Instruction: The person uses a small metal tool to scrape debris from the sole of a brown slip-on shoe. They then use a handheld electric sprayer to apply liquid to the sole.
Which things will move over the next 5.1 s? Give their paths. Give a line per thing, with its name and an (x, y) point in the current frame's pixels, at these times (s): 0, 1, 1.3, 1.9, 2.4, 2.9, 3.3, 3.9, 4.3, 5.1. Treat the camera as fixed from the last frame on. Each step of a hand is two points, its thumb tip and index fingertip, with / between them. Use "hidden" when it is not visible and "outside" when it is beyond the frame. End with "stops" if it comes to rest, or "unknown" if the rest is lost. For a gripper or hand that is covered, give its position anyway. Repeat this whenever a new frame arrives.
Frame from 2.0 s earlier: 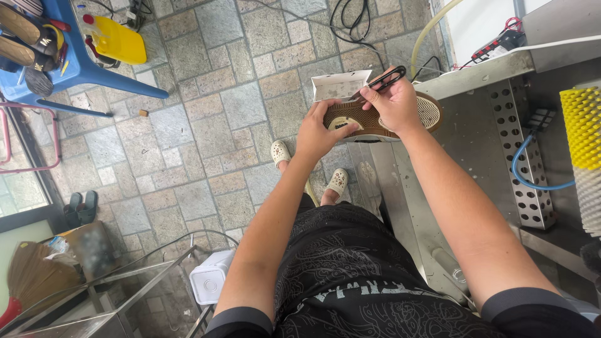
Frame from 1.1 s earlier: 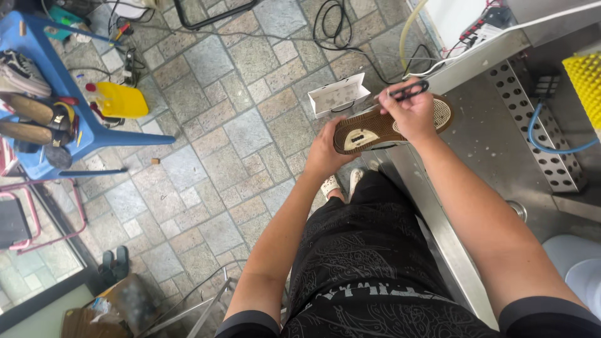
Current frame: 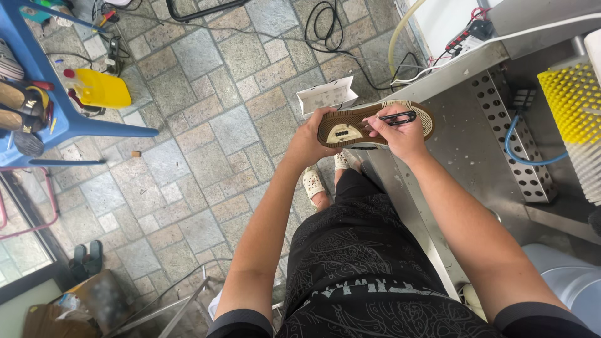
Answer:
small metal snips with black handle: (388, 120) (369, 104) (375, 102) (375, 101) (373, 101) (369, 101) (361, 108) (360, 111) (361, 116) (358, 105)
right hand: (375, 120)/(378, 120) (357, 110)/(361, 111) (362, 109)/(370, 109) (365, 101)/(371, 101) (362, 103)/(367, 104) (353, 104)/(361, 107) (345, 114)/(350, 113) (345, 116)/(349, 116) (345, 121)/(349, 118) (347, 118)/(353, 109)

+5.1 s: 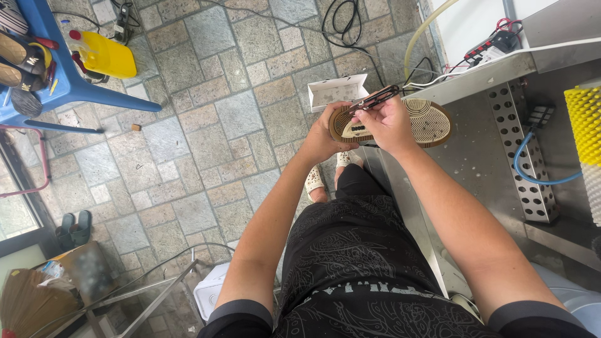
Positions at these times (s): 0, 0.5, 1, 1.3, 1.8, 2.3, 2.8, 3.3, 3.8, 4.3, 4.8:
small metal snips with black handle: (374, 100) (374, 108) (373, 99) (370, 99) (371, 98) (369, 113) (368, 124) (374, 121) (377, 126) (359, 129) (361, 130)
right hand: (361, 112)/(367, 103) (357, 117)/(365, 111) (360, 111)/(369, 102) (357, 111)/(364, 103) (356, 110)/(363, 103) (350, 120)/(353, 116) (350, 124)/(348, 120) (355, 122)/(360, 123) (374, 128)/(373, 109) (361, 133)/(358, 124) (359, 133)/(356, 126)

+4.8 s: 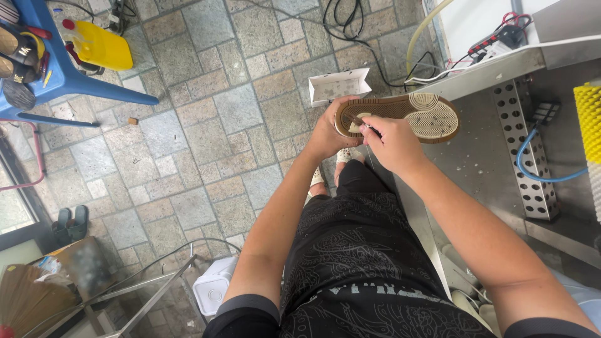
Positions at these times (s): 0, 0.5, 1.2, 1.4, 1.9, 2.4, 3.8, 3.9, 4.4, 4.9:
brown-soled shoe: (397, 116) (397, 116) (397, 119) (397, 118) (391, 119) (381, 138) (343, 144) stops
small metal snips with black handle: (364, 125) (364, 124) (375, 118) (375, 115) (399, 92) (404, 104) (384, 112) (386, 113) (385, 107) (378, 105)
left hand: (363, 142)/(357, 99) (364, 143)/(357, 99) (364, 147)/(358, 99) (363, 144)/(352, 93) (335, 117)/(340, 101) (350, 91)/(352, 80) (366, 128)/(366, 87) stops
right hand: (362, 129)/(358, 121) (361, 127)/(358, 116) (369, 122)/(363, 112) (372, 121)/(368, 112) (394, 95)/(391, 87) (400, 107)/(398, 108) (381, 113)/(381, 104) (382, 116)/(383, 108) (380, 111)/(382, 102) (376, 110)/(375, 100)

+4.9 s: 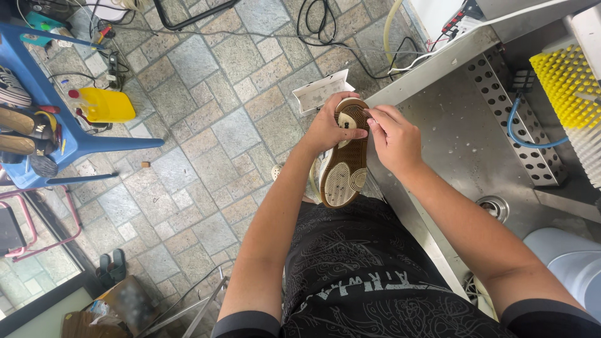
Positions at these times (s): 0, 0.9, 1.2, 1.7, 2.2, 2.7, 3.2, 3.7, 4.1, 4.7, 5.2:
brown-soled shoe: (345, 153) (345, 155) (346, 154) (347, 155) (348, 156) (348, 156) (347, 154) (348, 153) (353, 154) (363, 134) (370, 138)
small metal snips with black handle: (372, 115) (383, 116) (382, 117) (385, 114) (386, 117) (381, 115) (383, 113) (384, 117) (379, 104) (372, 103) (368, 106)
left hand: (365, 137)/(357, 96) (369, 128)/(356, 95) (370, 129)/(356, 96) (372, 129)/(357, 96) (373, 130)/(357, 96) (374, 130)/(356, 98) (369, 127)/(355, 96) (338, 100)/(349, 95) (348, 102)/(346, 94) (333, 95)/(327, 89) (346, 118)/(336, 87)
right hand: (371, 120)/(368, 111) (378, 118)/(379, 110) (377, 121)/(377, 110) (380, 116)/(378, 113) (380, 119)/(378, 110) (380, 116)/(378, 112) (381, 116)/(378, 108) (380, 121)/(378, 110) (377, 108)/(372, 105) (364, 104)/(363, 98) (357, 106)/(357, 102)

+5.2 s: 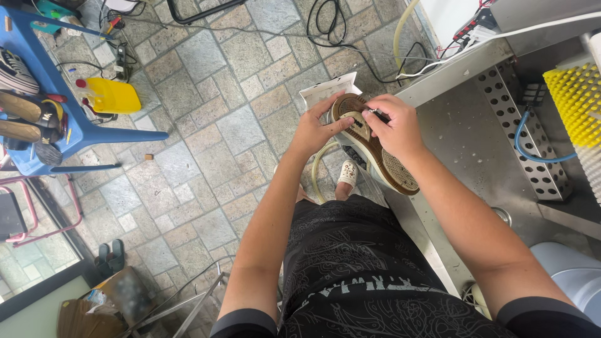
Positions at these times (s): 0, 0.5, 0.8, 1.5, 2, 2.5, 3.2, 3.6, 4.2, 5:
brown-soled shoe: (376, 145) (373, 143) (374, 143) (377, 142) (376, 142) (377, 141) (376, 144) (378, 142) (371, 137) (359, 136)
small metal snips with black handle: (376, 113) (376, 103) (375, 110) (371, 111) (370, 106) (371, 109) (370, 115) (373, 112) (367, 116) (362, 121)
left hand: (352, 124)/(344, 92) (351, 125)/(342, 93) (351, 125)/(343, 92) (365, 143)/(348, 91) (364, 143)/(349, 91) (365, 142)/(349, 92) (368, 145)/(351, 95) (369, 144)/(350, 94) (369, 143)/(349, 94) (361, 145)/(343, 97)
right hand: (365, 113)/(365, 108) (367, 104)/(368, 98) (366, 111)/(366, 104) (369, 116)/(370, 113) (365, 111)/(367, 107) (364, 112)/(363, 107) (367, 119)/(370, 111) (370, 118)/(371, 113) (364, 120)/(368, 113) (358, 127)/(358, 121)

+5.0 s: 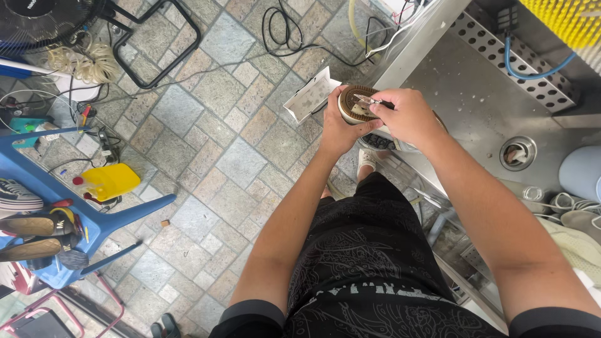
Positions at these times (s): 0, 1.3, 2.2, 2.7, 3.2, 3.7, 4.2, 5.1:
small metal snips with black handle: (374, 101) (363, 98) (367, 98) (382, 82) (382, 87) (377, 91) (381, 83) (390, 82)
left hand: (381, 123)/(348, 87) (373, 127)/(346, 87) (374, 126)/(349, 85) (352, 98)/(351, 84) (344, 98)/(342, 95) (320, 98)/(326, 101) (341, 92)/(343, 78) (373, 118)/(354, 75)
right hand: (373, 108)/(370, 103) (363, 102)/(362, 98) (365, 98)/(363, 90) (376, 83)/(375, 80) (377, 88)/(378, 83) (369, 92)/(372, 86) (381, 89)/(384, 79) (382, 81)/(375, 76)

